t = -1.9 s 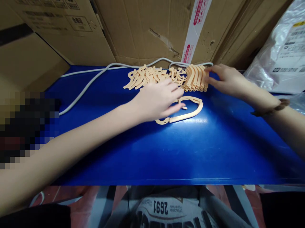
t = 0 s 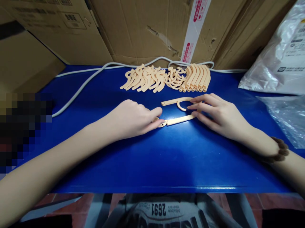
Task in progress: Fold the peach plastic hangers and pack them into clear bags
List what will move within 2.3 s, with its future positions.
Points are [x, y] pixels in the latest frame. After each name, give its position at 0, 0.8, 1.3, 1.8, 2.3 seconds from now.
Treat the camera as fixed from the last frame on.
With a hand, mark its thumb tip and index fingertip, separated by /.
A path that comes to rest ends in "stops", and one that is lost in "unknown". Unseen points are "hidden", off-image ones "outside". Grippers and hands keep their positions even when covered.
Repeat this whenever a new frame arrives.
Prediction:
peach plastic folding hanger: [183, 118] [179, 123] [179, 122] [178, 125] [179, 129]
left hand: [162, 121]/[153, 117] [162, 114]/[158, 108] [168, 126]/[160, 108] [167, 126]/[168, 119] [169, 133]/[167, 123]
right hand: [194, 114]/[189, 110] [190, 119]/[182, 109] [193, 112]/[187, 106] stops

